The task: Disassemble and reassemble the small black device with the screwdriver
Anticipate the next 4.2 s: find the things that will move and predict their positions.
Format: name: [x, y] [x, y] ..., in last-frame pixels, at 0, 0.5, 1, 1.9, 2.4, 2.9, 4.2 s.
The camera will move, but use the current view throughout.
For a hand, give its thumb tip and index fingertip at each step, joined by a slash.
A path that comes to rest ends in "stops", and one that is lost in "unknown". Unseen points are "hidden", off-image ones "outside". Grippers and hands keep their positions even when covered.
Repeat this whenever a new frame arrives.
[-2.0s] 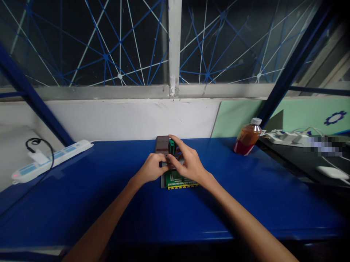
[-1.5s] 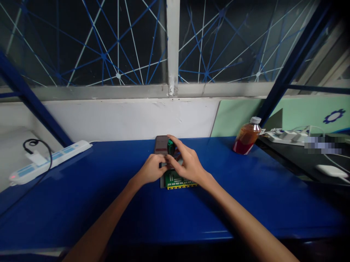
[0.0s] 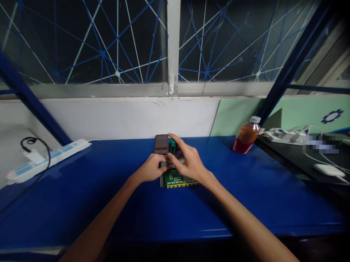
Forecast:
green and black screwdriver: [172, 148] [172, 149] [171, 149] [169, 151] [208, 149] [216, 168] hidden
small black device with green circuit board: [181, 178] [181, 178] [181, 178] [180, 178] [181, 178] [181, 178] [184, 157]
black device cover with gray interior: [164, 175] [164, 174] [164, 174] [162, 176] [176, 166] stops
left hand: [172, 165]/[174, 168] [172, 164]/[175, 167] [169, 164]/[173, 169] [170, 166]/[173, 168] [159, 164]/[163, 163] [162, 171]/[160, 173] [161, 160]/[165, 153]
right hand: [172, 156]/[169, 135] [172, 155]/[168, 135] [169, 155]/[168, 137] [164, 159]/[166, 139] [203, 143]/[206, 134] [204, 153]/[206, 144] [199, 158]/[201, 160]

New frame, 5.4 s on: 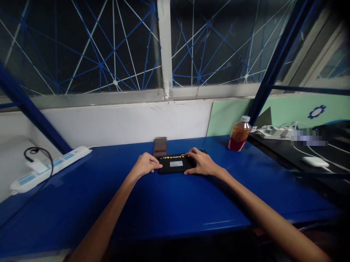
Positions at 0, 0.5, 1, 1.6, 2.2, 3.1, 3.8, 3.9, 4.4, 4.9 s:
left hand: [163, 166]/[159, 168] [165, 173]/[162, 159] [166, 183]/[167, 164] [168, 183]/[167, 166] [166, 184]/[166, 165] [165, 183]/[166, 164] [165, 180]/[166, 163] [165, 181]/[166, 163] [162, 183]/[166, 162] [163, 185]/[166, 164]
right hand: [185, 174]/[184, 155] [185, 173]/[184, 157] [188, 178]/[187, 162] [189, 179]/[190, 163] [188, 181]/[189, 163] [187, 182]/[187, 163] [188, 183]/[187, 162] [188, 184]/[187, 162] [190, 180]/[191, 164] [191, 180]/[191, 164]

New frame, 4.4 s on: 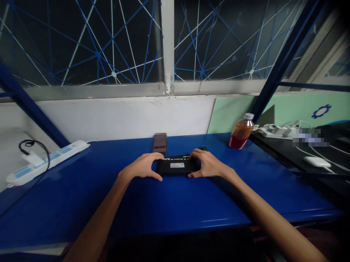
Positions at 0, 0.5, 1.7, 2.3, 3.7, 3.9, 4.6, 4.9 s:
left hand: [161, 180]/[165, 158] [162, 181]/[166, 160] [164, 176]/[165, 159] [163, 175]/[165, 158] [166, 174]/[166, 159] [165, 175]/[166, 159] [176, 175]/[172, 163] [176, 176]/[172, 163]
right hand: [190, 177]/[190, 161] [191, 177]/[191, 161] [188, 177]/[189, 159] [188, 175]/[188, 157] [188, 176]/[186, 158] [189, 176]/[186, 159] [181, 178]/[181, 159] [181, 179]/[181, 160]

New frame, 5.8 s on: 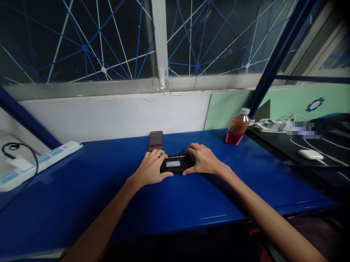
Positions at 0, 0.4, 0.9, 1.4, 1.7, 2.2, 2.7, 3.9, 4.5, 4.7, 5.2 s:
green and black screwdriver: [204, 150] [204, 150] [204, 150] [204, 150] [204, 150] [204, 150] [207, 154] [205, 139] [197, 143] stops
left hand: [173, 173]/[169, 159] [173, 174]/[169, 160] [173, 175]/[169, 160] [173, 176]/[168, 160] [173, 174]/[169, 159] [172, 176]/[172, 156] [178, 179]/[177, 157] [183, 178]/[181, 161] [181, 166]/[181, 168] [181, 165]/[181, 168] [180, 163]/[181, 164]
right hand: [183, 176]/[186, 155] [185, 177]/[187, 157] [184, 176]/[188, 157] [184, 176]/[188, 158] [183, 174]/[186, 156] [182, 177]/[182, 156] [197, 151]/[203, 148] [203, 135]/[205, 135] [197, 136]/[199, 138] stops

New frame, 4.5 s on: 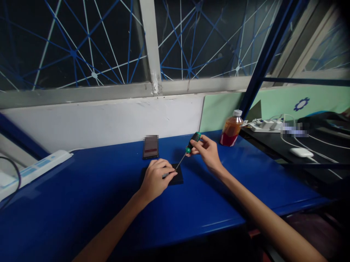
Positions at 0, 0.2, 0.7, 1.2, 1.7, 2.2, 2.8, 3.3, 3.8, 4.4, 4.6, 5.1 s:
green and black screwdriver: [188, 151] [189, 150] [188, 150] [200, 140] stops
small black device with green circuit board: [167, 175] [166, 175] [166, 175] [166, 171] stops
left hand: [177, 172]/[177, 174] [177, 171]/[177, 173] [175, 169]/[177, 170] [180, 182]/[176, 161] [177, 175]/[172, 155] [178, 176]/[173, 157] stops
right hand: [191, 140]/[193, 142] [192, 140]/[194, 141] [193, 142]/[194, 143] [205, 135]/[206, 133] [205, 134]/[207, 134] [203, 136]/[208, 134] [204, 136]/[208, 129] [203, 135]/[207, 129] [204, 135]/[206, 129] [202, 138]/[205, 127] [202, 137]/[205, 128] [205, 136]/[206, 129]

